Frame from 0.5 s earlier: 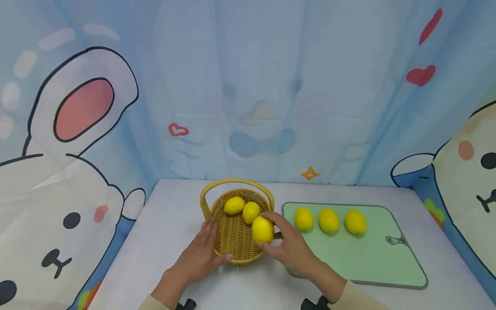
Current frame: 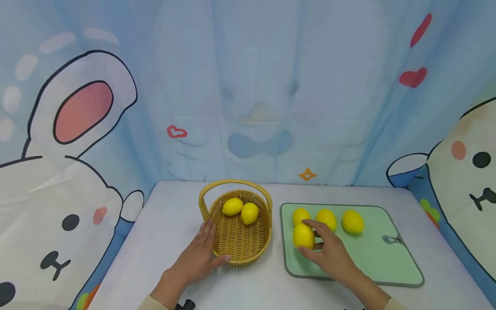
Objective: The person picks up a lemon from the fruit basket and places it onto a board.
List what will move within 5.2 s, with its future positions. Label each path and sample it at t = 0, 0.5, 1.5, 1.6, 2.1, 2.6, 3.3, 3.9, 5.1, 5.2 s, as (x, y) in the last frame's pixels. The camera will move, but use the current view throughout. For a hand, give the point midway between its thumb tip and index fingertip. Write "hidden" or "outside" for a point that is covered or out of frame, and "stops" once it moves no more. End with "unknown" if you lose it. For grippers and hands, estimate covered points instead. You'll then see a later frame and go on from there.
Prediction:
yellow lemon: (304, 236) (307, 246) stops
yellow lemon: (250, 214) (250, 214) (250, 214) (250, 214) (250, 214) (250, 214) (250, 214) (250, 214) (238, 225) (236, 226)
right hand: (312, 232) (315, 240) (313, 241) (312, 241) (314, 241) (313, 240) (307, 230) (257, 231) (245, 219) (243, 220)

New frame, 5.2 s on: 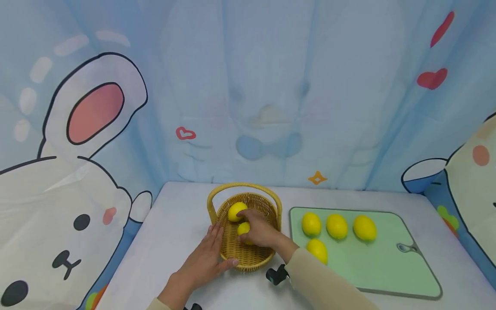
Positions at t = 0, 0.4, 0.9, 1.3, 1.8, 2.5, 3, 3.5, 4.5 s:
yellow lemon: (244, 230) (240, 236) (237, 234) (237, 227) (240, 221) (249, 226) (277, 229) (324, 234) (346, 256)
right hand: (251, 224) (250, 235) (247, 232) (247, 224) (252, 218) (260, 222) (287, 228) (333, 230) (352, 251)

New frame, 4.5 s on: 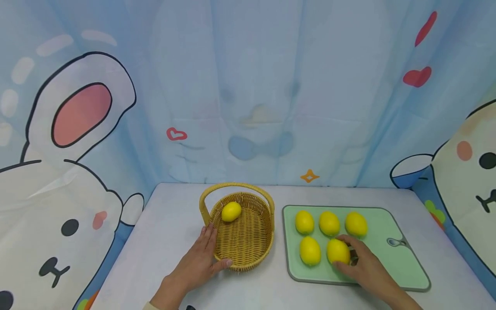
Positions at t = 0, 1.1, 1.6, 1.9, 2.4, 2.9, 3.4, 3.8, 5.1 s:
right hand: (344, 247) (343, 244) (340, 245) (339, 246) (341, 246) (341, 245) (342, 245) (345, 240) (246, 206)

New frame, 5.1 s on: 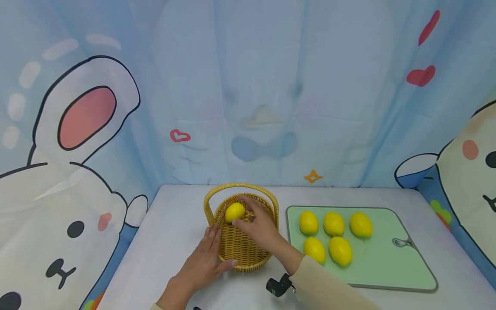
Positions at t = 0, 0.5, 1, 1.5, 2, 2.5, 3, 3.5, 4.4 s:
yellow lemon: (235, 212) (235, 213) (227, 227) (230, 225) (242, 222) (284, 233) (352, 228) (376, 247) (368, 251)
right hand: (250, 207) (245, 208) (239, 225) (240, 222) (254, 219) (295, 230) (359, 223) (382, 237) (375, 242)

